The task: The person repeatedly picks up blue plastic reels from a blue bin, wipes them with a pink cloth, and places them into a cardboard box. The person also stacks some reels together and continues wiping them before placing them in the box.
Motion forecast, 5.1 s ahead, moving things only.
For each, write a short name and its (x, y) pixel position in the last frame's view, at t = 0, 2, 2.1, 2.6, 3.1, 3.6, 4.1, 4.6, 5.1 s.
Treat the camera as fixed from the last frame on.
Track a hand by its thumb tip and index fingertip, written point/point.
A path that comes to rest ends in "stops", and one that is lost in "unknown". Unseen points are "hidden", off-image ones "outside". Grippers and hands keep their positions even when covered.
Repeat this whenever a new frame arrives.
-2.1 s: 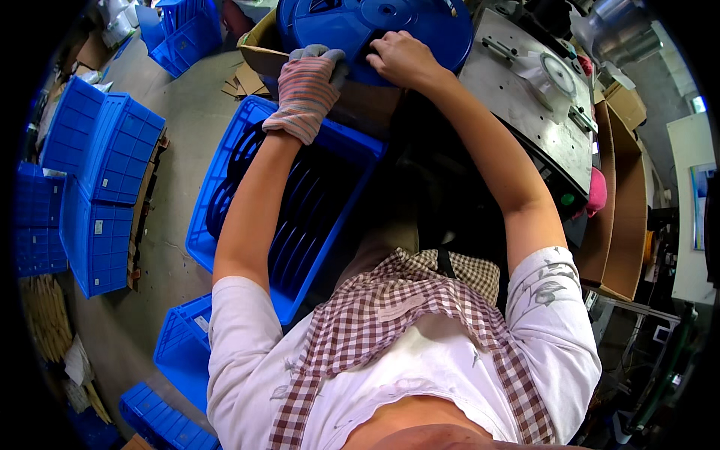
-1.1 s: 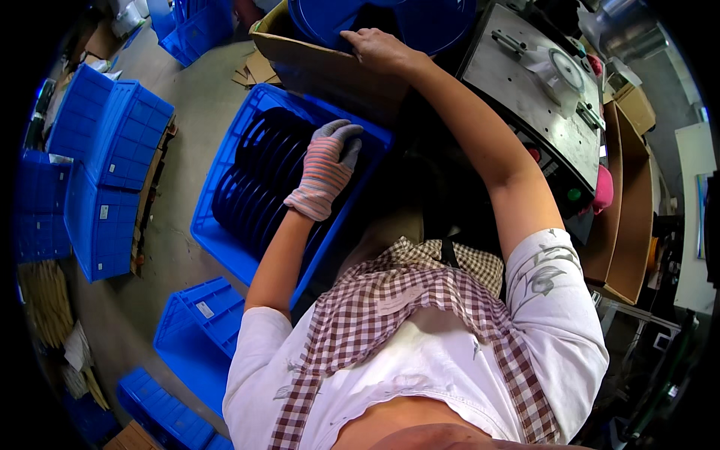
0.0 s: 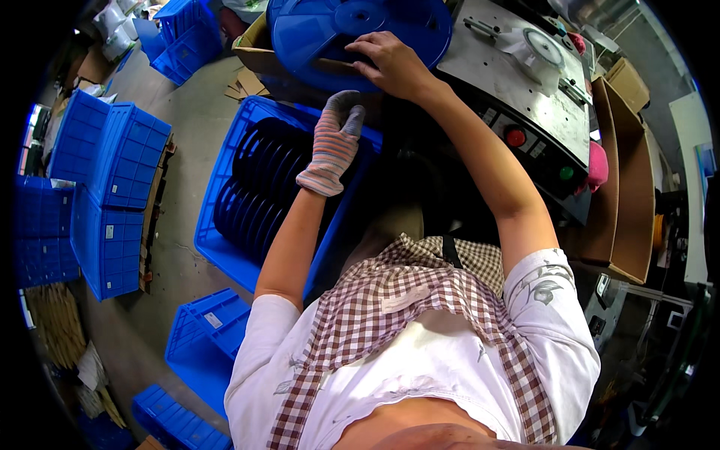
blue plastic reel: (360, 25) (377, 17) (376, 18) (372, 11) (372, 14) outside (363, 10) (360, 5) (460, 45)
left hand: (362, 111)/(357, 96) (364, 70)/(370, 46) (363, 72)/(368, 48) (373, 57)/(391, 40) (384, 44)/(395, 24) (373, 17)/outside (360, 32)/(379, 11) (356, 30)/(371, 13) (473, 134)/(494, 131)
right hand: (357, 63)/(350, 45) (452, 205)/(448, 191) (451, 205)/(447, 192) (452, 210)/(449, 197) (474, 232)/(473, 220) (490, 270)/(493, 259) (492, 277)/(496, 265) (487, 292)/(490, 281) (490, 292)/(493, 280)

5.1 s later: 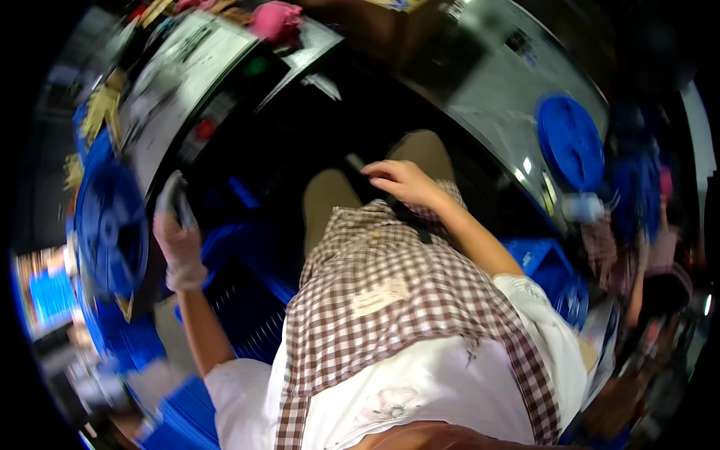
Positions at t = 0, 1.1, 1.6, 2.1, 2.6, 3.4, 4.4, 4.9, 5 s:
stack of blue reel halves: hidden (583, 305) (553, 296) (568, 314) (582, 266) (535, 307) (586, 247) (624, 169) (608, 175)
left hand: (184, 198)/(181, 179) (393, 181)/(403, 182) (392, 174)/(403, 175) (428, 169)/(440, 172) (501, 190)/(512, 191) (456, 184)/(466, 187) (539, 171)/(546, 185) (577, 77)/(562, 68) (579, 80)/(567, 70)
right hand: (375, 182)/(366, 172) (609, 271)/(612, 262) (527, 305)/(539, 303) (587, 344)/(581, 341) (605, 350)/(600, 341) (506, 320)/(521, 323) (629, 339)/(622, 332) (529, 154)/(568, 150) (503, 137)/(549, 141)

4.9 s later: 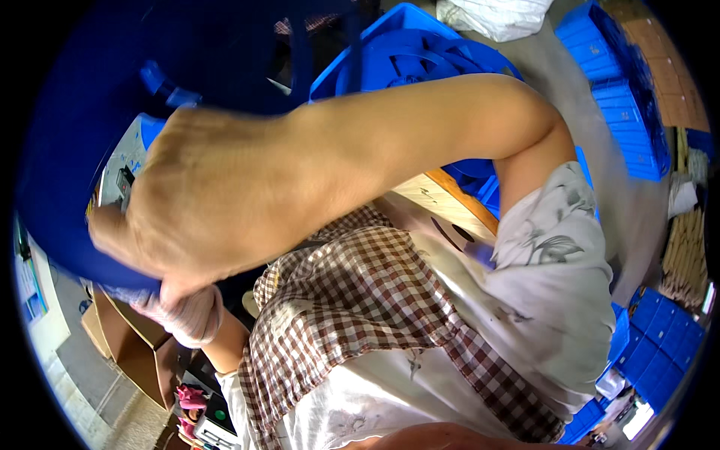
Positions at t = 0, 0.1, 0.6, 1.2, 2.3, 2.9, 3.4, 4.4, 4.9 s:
stack of blue reel halves: (158, 90) (178, 105) (178, 220) hidden (204, 253) (204, 250) (212, 243) (281, 159) (283, 172)
blue reel half: hidden hidden (405, 104) (405, 104) (394, 102) (357, 114) (343, 111) (315, 127) hidden
left hand: (100, 258)/(106, 212) (103, 276)/(104, 221) (115, 356)/(105, 317) unknown
right hand: (189, 299)/(167, 213) (190, 321)/(169, 251) (435, 56)/(445, 34) (452, 126)/(488, 98) (453, 112)/(453, 109) (409, 121)/(412, 114) (381, 109)/(376, 107) (314, 125)/(313, 138) (470, 96)/(474, 84)

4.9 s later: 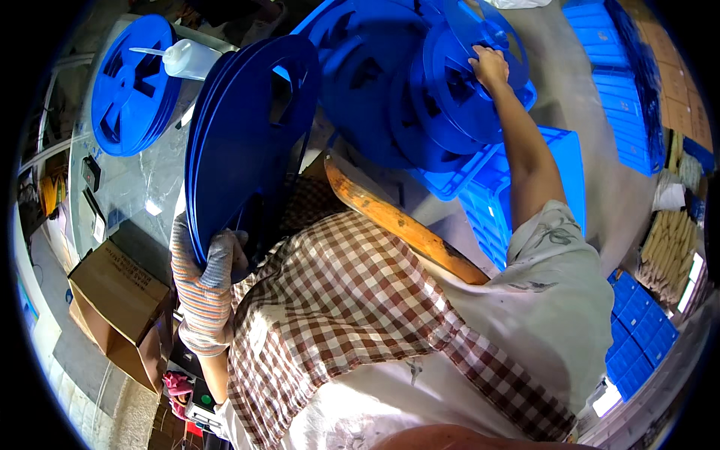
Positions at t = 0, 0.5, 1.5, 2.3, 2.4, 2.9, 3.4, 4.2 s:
stack of blue reel halves: (248, 146) (210, 169) (154, 292) (196, 343) (199, 343) (205, 331) (170, 302) (173, 272)
bunch of blue reel halves: (475, 70) (474, 77) outside (132, 242) (133, 242) (148, 240) (179, 276) (186, 269)
left hand: (220, 231)/(213, 207) (194, 262)/(179, 235) (165, 387)/(161, 369) (213, 386)/(217, 379) (215, 385)/(219, 378) (212, 358)/(218, 353) (165, 298)/(157, 287) (182, 249)/(164, 256)
right hand: (470, 59)/(476, 47) (447, 109)/(460, 97) unknown

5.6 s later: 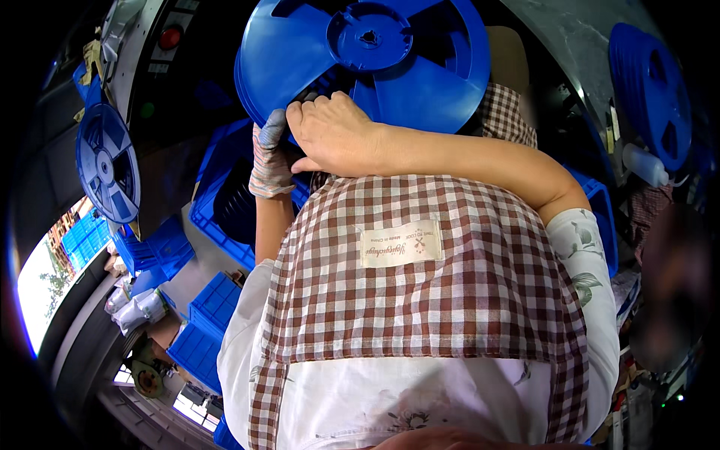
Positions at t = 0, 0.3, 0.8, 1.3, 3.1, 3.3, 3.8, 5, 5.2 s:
stack of blue reel halves: (364, 51) (363, 58) (365, 58) (358, 66) (357, 70) (363, 70) (318, 79) (342, 77) (349, 75)
bunch of blue reel halves: hidden hidden hidden (523, 22) (521, 27) (558, 36) (387, 59) (454, 49) (527, 25)
left hand: (279, 115)/(296, 97) (275, 118)/(299, 104) (264, 119)/(294, 101) (278, 114)/(289, 98) (291, 105)/(304, 86) (287, 117)/(298, 100) (310, 94)/(319, 79) (298, 106)/(312, 90) (286, 118)/(299, 103)
right hand: (301, 169)/(308, 111) (317, 163)/(302, 118) (312, 158)/(310, 122) (555, 30)/(533, 12) (563, 32)/outside (637, 66)/(637, 71) (345, 118)/(366, 76) (445, 44)/(430, 27) (587, 27)/outside

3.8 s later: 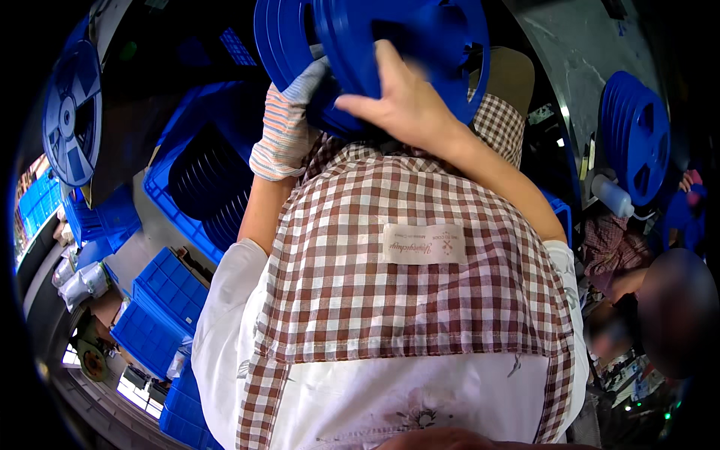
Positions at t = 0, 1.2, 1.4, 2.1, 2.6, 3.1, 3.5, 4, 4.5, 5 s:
stack of blue reel halves: (326, 51) (350, 55) (354, 54) (341, 38) (351, 41) (346, 41) (409, 23) (394, 18) (393, 25) (373, 14)
bunch of blue reel halves: (405, 47) (480, 57) (552, 57) (435, 41) (548, 75) (550, 77) (536, 67) (466, 32) (510, 40) (582, 73)
left hand: (317, 64)/(324, 51) (300, 74)/(312, 61) (281, 85)/(292, 72) (365, 67)/(362, 47) (311, 54)/(332, 41) (300, 64)/(321, 52) (444, 70)/(435, 48) (420, 40)/(416, 41) (388, 23)/(403, 35) (269, 14)/(288, 20)
right hand: (348, 96)/(377, 59) (476, 51)/(462, 31) (605, 77)/(589, 46) (387, 95)/(406, 62) (643, 165)/(643, 125) (643, 171)/(646, 124) (567, 89)/(564, 56) (430, 45)/(433, 24) (557, 35)/(547, 7) (656, 142)/(654, 115)

